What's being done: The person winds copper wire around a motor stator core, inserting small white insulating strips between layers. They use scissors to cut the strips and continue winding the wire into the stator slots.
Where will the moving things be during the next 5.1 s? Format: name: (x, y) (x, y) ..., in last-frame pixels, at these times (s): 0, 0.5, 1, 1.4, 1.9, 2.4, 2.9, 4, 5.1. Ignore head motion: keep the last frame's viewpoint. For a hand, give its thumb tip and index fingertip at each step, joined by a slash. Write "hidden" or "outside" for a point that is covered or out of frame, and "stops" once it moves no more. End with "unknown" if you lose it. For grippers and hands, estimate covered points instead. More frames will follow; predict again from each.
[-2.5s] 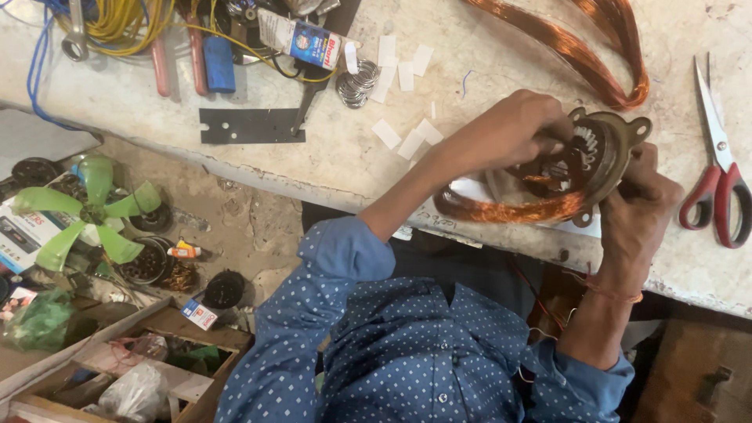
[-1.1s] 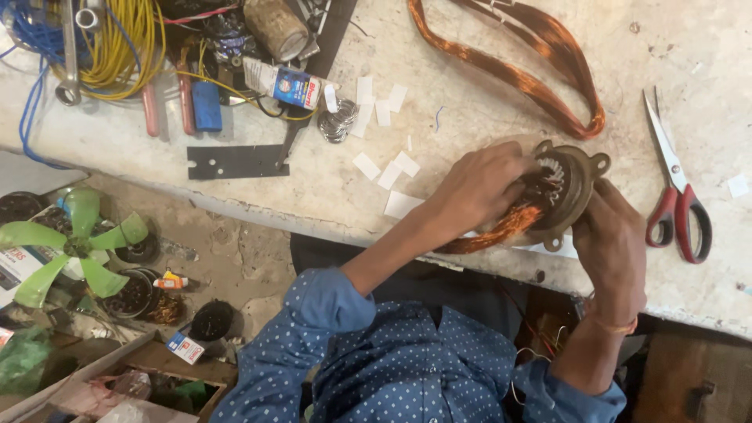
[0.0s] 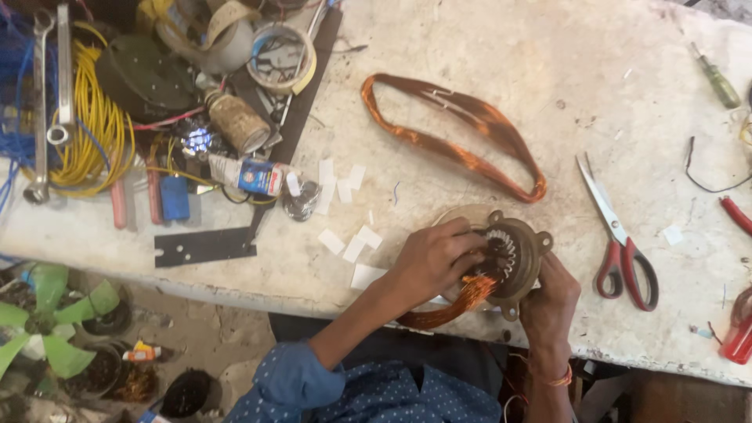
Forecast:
metal motor stator: (508, 261) (510, 265) (516, 272) (516, 273) (511, 271) (504, 268) (506, 263) (518, 262) (520, 260)
copper wire coil: (449, 310) (459, 318) (465, 323) (465, 330) (462, 327) (463, 329) (461, 325) (472, 333) (476, 334)
left hand: (476, 259)/(483, 243) (464, 268)/(480, 250) (478, 272)/(489, 235) (466, 272)/(479, 253) (474, 264)/(476, 243) (465, 281)/(472, 251) (465, 256)/(475, 239) (470, 263)/(485, 230) (476, 276)/(480, 258)
right hand: (509, 265)/(520, 246) (514, 271)/(522, 251) (523, 276)/(525, 264) (519, 283)/(525, 261) (509, 283)/(517, 264) (507, 277)/(512, 257) (502, 267)/(504, 247) (509, 261)/(518, 242) (515, 269)/(520, 247)

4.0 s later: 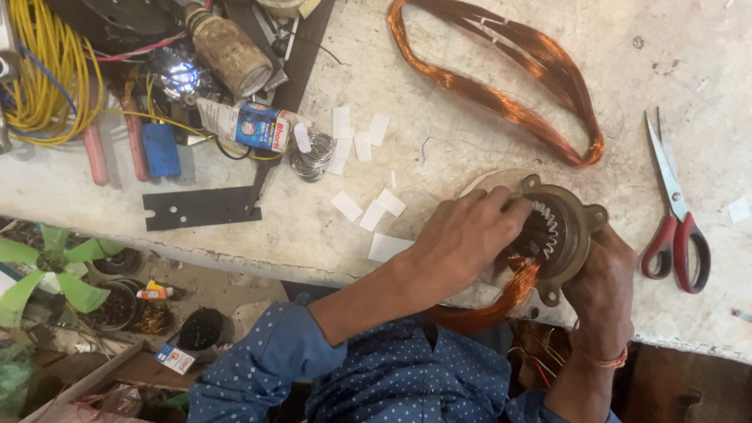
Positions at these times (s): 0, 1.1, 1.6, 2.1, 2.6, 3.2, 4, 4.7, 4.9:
metal motor stator: (552, 235) (554, 232) (557, 232) (559, 232) (558, 233) (557, 233) (560, 233) (570, 231) (572, 231)
copper wire coil: (493, 309) (496, 308) (503, 307) (503, 310) (503, 310) (504, 311) (507, 311) (517, 314) (518, 314)
left hand: (498, 234)/(520, 199) (502, 247)/(509, 229) (500, 245)/(507, 225) (498, 253)/(511, 219) (502, 231)/(514, 208) (487, 250)/(497, 225) (504, 241)/(511, 221) (505, 263)/(516, 218) (511, 237)/(519, 212)
right hand: (540, 232)/(554, 212) (545, 241)/(555, 218) (550, 241)/(559, 219) (560, 238)/(567, 226) (564, 239)/(571, 233) (553, 239)/(564, 227) (556, 232)/(567, 224) (576, 237)/(578, 233) (576, 239)/(581, 235)

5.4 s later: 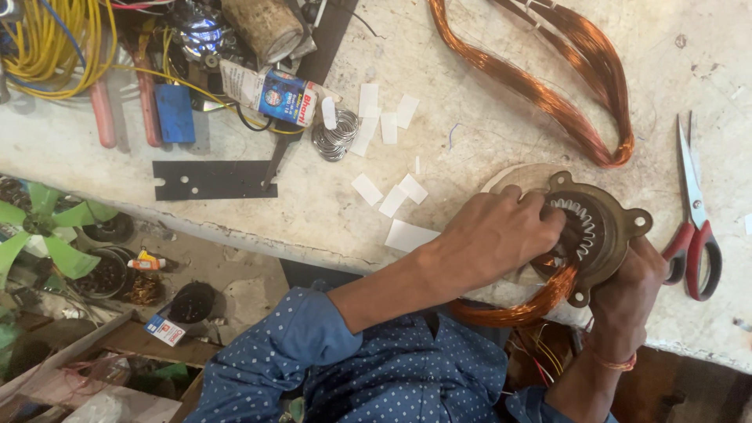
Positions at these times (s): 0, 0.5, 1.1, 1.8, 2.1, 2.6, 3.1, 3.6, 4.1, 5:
left hand: (526, 232)/(541, 207) (530, 231)/(540, 207) (523, 242)/(545, 210) (538, 226)/(551, 196) (534, 229)/(553, 204) (531, 219)/(534, 208) (537, 218)/(539, 211) (538, 211)/(548, 194) (538, 212)/(532, 210) (527, 225)/(532, 216)
right hand: (581, 234)/(590, 233) (588, 231)/(593, 234) (578, 235)/(592, 223) (590, 229)/(599, 219) (585, 230)/(600, 224) (589, 227)/(595, 221) (594, 227)/(603, 224) (574, 223)/(596, 211) (584, 228)/(595, 220) (586, 228)/(592, 224)

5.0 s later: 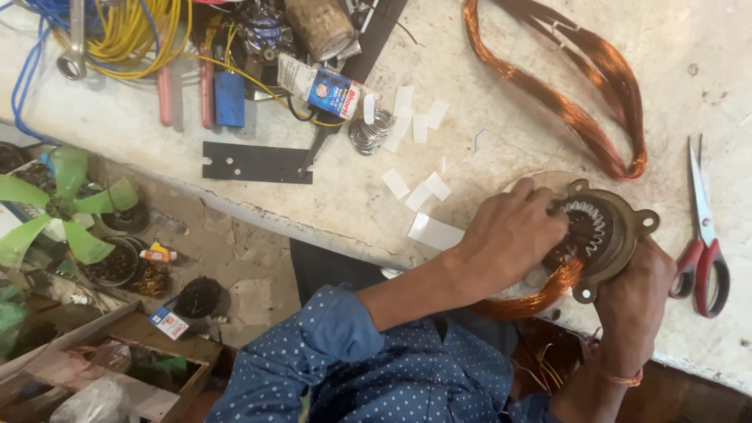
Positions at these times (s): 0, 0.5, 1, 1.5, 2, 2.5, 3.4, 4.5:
copper wire coil: (535, 301) (545, 360) (552, 325) (586, 357) (582, 364) stops
red-handled scissors: (706, 236) (706, 236) (706, 236) (706, 236) (696, 235) (688, 231) (738, 309) (430, 251)
small white insulating strip: (419, 129) (419, 129) (440, 142) (461, 155) (483, 168) (503, 180) (505, 173) (451, 154)
left hand: (540, 233)/(545, 224) (532, 236)/(544, 208) (420, 139)/(418, 122) (410, 131)/(411, 123) (491, 173)/(487, 151) (483, 183)/(509, 163) (501, 166)/(503, 152) (452, 151)/(452, 140)
right hand: (595, 242)/(602, 239) (586, 233)/(596, 217) (582, 237)/(588, 218) (586, 250)/(593, 223) (680, 251)/(707, 241) (658, 268)/(685, 256) (751, 369)/(742, 271) (398, 285)/(409, 261)

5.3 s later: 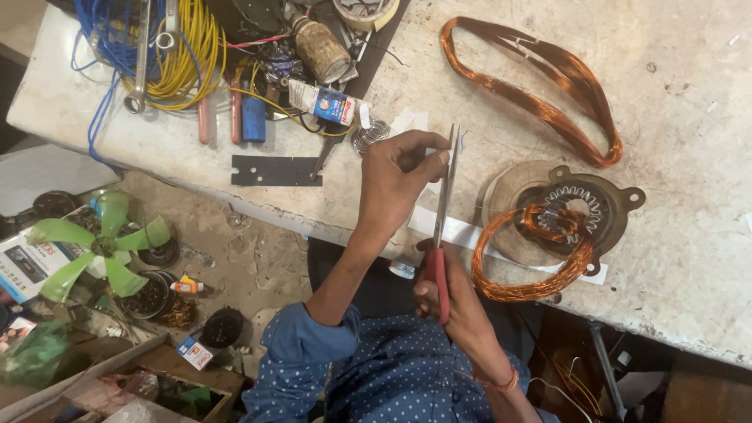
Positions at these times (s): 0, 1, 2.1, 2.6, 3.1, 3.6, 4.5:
copper wire coil: (529, 257) (529, 257) (529, 257) (529, 257) (561, 269) (564, 266) (541, 257)
red-handled scissors: (438, 243) (595, 309) (685, 225) stops
small white insulating strip: (445, 157) (439, 157) (547, 218) (568, 229) hidden hidden hidden
left hand: (446, 155)/(448, 145) (433, 157)/(440, 142) (538, 208)/(548, 187) (554, 235)/(571, 215) (533, 214)/(544, 201) (529, 219)/(534, 213) (533, 199)/(536, 184)
right hand: (415, 284)/(417, 251) (533, 326)/(556, 288) (540, 226)/(562, 205) (576, 221)/(583, 223) (635, 219)/(594, 224) (623, 218)/(590, 214) (622, 220)/(591, 220)

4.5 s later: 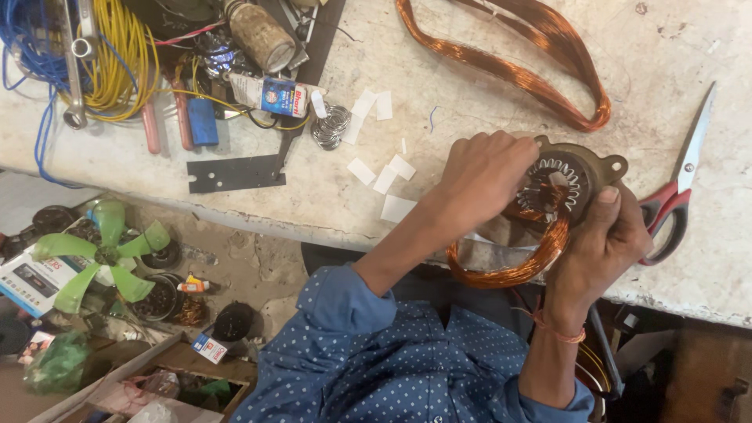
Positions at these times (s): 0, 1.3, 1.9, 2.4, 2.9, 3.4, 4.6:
metal motor stator: (562, 186) (564, 187) (532, 190) (505, 192) (464, 175) (460, 176) (500, 189)
copper wire coil: (510, 251) (524, 262) (509, 214) (462, 204) (434, 198) (447, 211) (482, 198)
left hand: (520, 171)/(522, 156) (558, 192)/(543, 167) (511, 211)/(513, 185) (484, 186)/(489, 175) (433, 183)/(437, 165) (424, 191)/(434, 173) (432, 200)/(415, 210)
right hand: (613, 189)/(581, 191) (606, 189)/(580, 177) (568, 184)/(562, 162) (523, 199)/(528, 178) (475, 196)/(476, 169) (466, 188)/(466, 172) (517, 196)/(518, 182)

